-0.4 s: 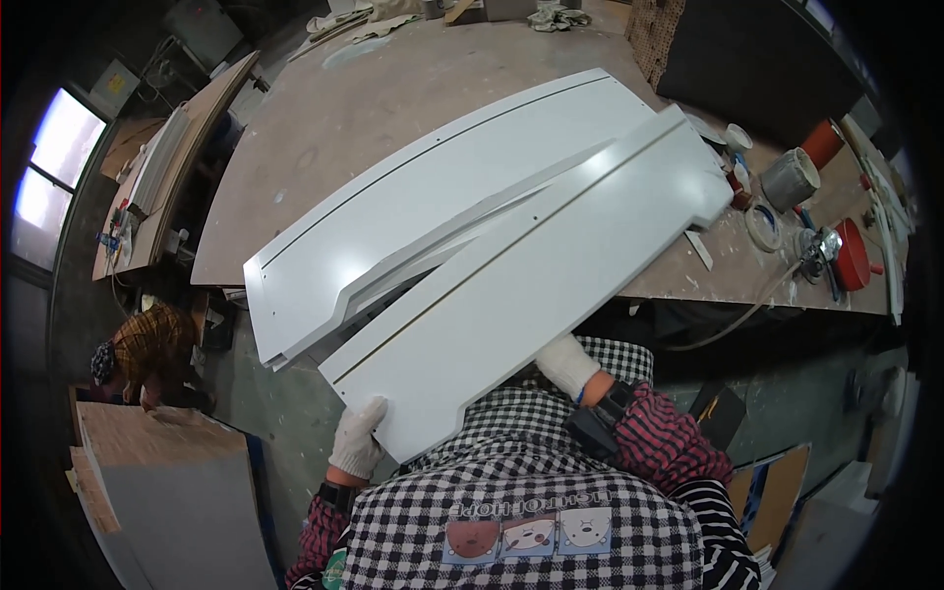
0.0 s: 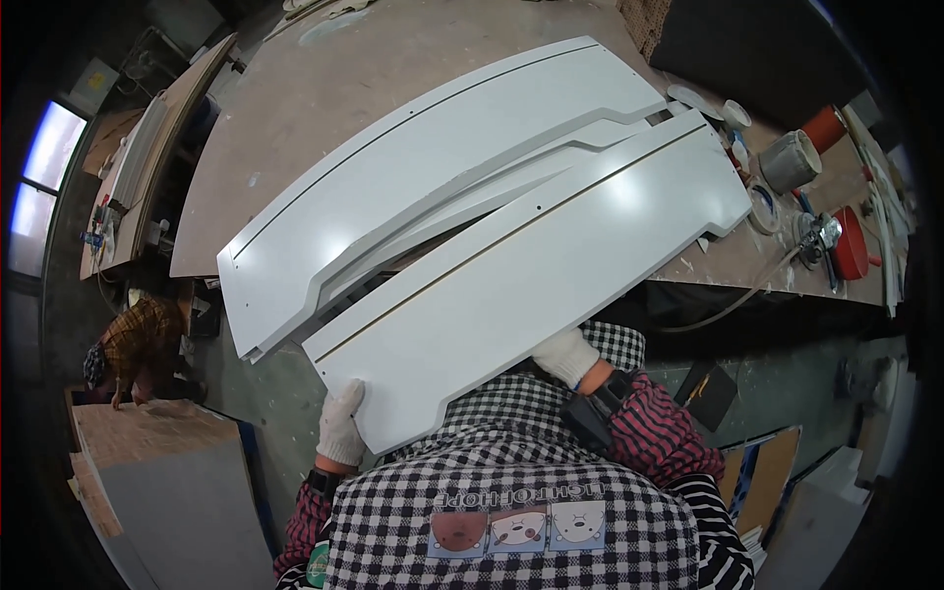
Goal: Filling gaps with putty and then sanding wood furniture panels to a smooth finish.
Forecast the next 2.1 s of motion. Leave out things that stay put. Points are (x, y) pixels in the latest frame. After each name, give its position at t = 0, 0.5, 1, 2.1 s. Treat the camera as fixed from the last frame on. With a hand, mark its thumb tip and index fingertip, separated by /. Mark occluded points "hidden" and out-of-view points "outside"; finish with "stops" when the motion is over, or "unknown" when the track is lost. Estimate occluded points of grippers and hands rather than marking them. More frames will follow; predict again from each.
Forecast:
white furniture panel with gold stripe: (540, 268) (555, 283) (486, 240) (440, 228)
left hand: (356, 385)/(362, 368) (356, 397)/(367, 380) (343, 422)/(355, 395) (337, 389)/(354, 374)
right hand: (518, 332)/(512, 321) (517, 352)/(507, 336) (493, 309)/(479, 297) (495, 240)/(480, 273)

